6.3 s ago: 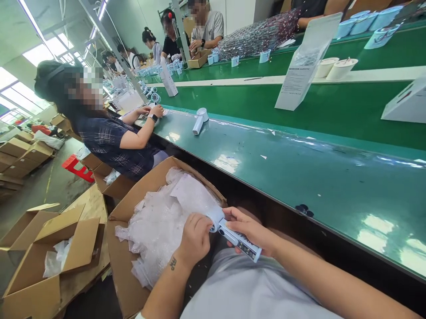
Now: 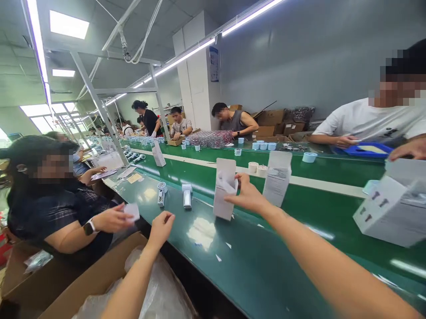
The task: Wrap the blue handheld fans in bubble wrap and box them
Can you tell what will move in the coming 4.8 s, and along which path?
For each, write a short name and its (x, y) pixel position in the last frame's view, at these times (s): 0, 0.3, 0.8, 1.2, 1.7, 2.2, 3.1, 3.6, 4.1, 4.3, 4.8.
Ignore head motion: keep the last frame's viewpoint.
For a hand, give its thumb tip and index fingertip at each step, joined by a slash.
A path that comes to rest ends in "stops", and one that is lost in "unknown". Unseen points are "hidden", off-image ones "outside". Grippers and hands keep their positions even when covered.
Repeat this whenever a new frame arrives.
light blue handheld fan: (187, 195) (187, 195) (189, 210) (172, 271) outside outside outside outside outside outside outside
white product box: (224, 195) (213, 172) (217, 180) stops
bubble wrap pouch: (227, 186) (213, 165) (219, 173) stops
left hand: (176, 216)/(176, 219) (193, 206)/(184, 201) (192, 223)/(190, 224) (136, 315)/(137, 302) outside/(139, 312) outside outside outside outside outside (125, 293)/(125, 290)
right hand: (226, 198)/(233, 181) (213, 174)/(218, 162) (195, 205)/(197, 209) (170, 258)/(164, 265) outside outside outside outside outside outside outside/(133, 308)

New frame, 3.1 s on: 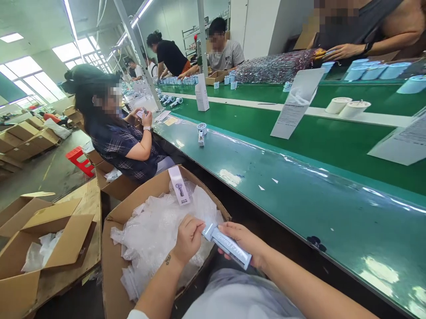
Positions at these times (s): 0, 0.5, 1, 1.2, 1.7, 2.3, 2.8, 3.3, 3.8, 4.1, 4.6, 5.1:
light blue handheld fan: (226, 245) (223, 244) (207, 225) (198, 223) (194, 206) (229, 181) (323, 94) outside outside outside (418, 131) hidden
white product box: (179, 185) (179, 185) (179, 185) (179, 185) (179, 185) (177, 178) (268, 171) (307, 173) (308, 174) (323, 181) (324, 178) (340, 178)
bubble wrap pouch: (202, 217) (205, 226) (205, 223) (198, 226) (193, 206) (230, 179) (325, 89) outside outside (425, 127) (406, 127) (365, 148)
left hand: (203, 226)/(208, 228) (215, 251)/(221, 250) (195, 215)/(193, 213) (188, 212)/(184, 211) (186, 191)/(182, 192) (184, 177)/(168, 173) (253, 174)/(257, 155) (307, 139)/(304, 128) (312, 137)/(308, 127) (321, 132)/(313, 127) (316, 129)/(314, 125) (323, 132)/(316, 124)
right hand: (217, 227)/(217, 229) (216, 228)/(214, 226) (197, 216)/(196, 215) (198, 214)/(199, 212) (196, 225)/(189, 202) (238, 172)/(236, 178) (367, 44)/(352, 62) outside outside outside outside (322, 147)/(313, 132)

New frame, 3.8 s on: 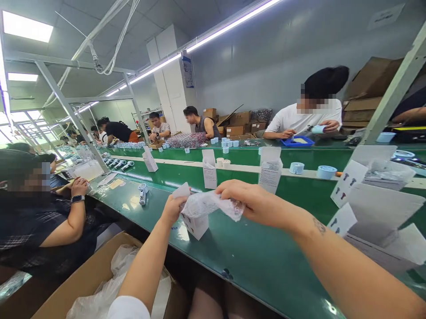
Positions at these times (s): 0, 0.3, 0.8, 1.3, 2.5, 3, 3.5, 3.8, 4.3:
light blue handheld fan: (208, 204) (198, 198) (203, 196) hidden hidden hidden hidden hidden hidden
light blue handheld fan: (143, 194) (143, 194) (143, 194) (143, 194) (143, 194) (152, 193) (155, 258) (162, 295) outside
white product box: (196, 222) (202, 224) (203, 221) (204, 221) (185, 167) (191, 167) stops
bubble wrap pouch: (212, 204) (201, 195) (204, 193) (200, 203) (185, 161) (191, 161) stops
left hand: (190, 197)/(190, 189) (191, 194)/(192, 189) (191, 192)/(192, 188) (193, 194)/(191, 188) (149, 200)/(146, 198) (154, 203)/(157, 202) outside/(123, 318) outside/(154, 317) (139, 312)/outside
right hand: (231, 202)/(220, 202) (224, 193)/(212, 191) (216, 186)/(214, 189) (188, 205)/(184, 196) (186, 174)/(187, 164) (174, 181)/(177, 184) (147, 255)/(150, 255) (156, 287)/(158, 291) (169, 306)/(163, 315)

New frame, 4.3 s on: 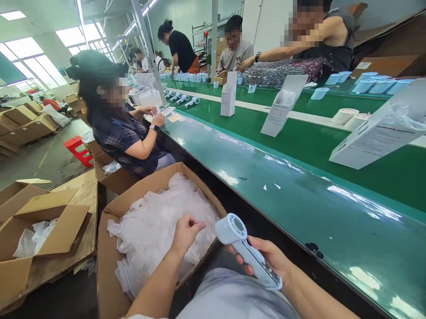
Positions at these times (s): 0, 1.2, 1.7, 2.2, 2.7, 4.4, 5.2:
light blue handheld fan: (246, 250) (240, 240) (240, 239) (240, 238) (242, 222) (169, 202) (235, 194)
white product box: hidden hidden hidden hidden (191, 97) (174, 186) (288, 201)
bubble wrap pouch: (200, 232) (214, 197) (217, 206) (219, 215) (220, 214) (167, 205) (212, 189)
left hand: (204, 224)/(198, 228) (217, 224)/(224, 225) unknown
right hand: (245, 239)/(231, 239) (248, 242)/(233, 225) unknown

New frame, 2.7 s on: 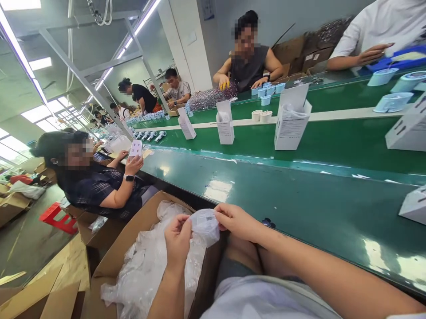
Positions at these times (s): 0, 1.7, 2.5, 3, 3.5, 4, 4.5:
light blue handheld fan: (205, 227) (159, 236) (187, 206) (236, 158) (246, 167) hidden hidden
white product box: (135, 151) (159, 218) (210, 198) (245, 183) (244, 187) (241, 187) (238, 180)
bubble wrap pouch: (204, 228) (162, 242) (190, 208) (218, 163) (225, 168) (224, 175) (227, 174)
left hand: (189, 219)/(190, 219) (153, 212)/(151, 209) (177, 191)/(186, 187) (209, 159)/(215, 157) (233, 155)/(250, 158) (231, 168)/(238, 171) (242, 190)/(235, 183)
right hand: (212, 216)/(215, 218) (206, 250)/(201, 249) (219, 208)/(199, 180) (246, 189)/(235, 159) (243, 190)/(240, 164) (239, 190)/(234, 159) (239, 196)/(239, 153)

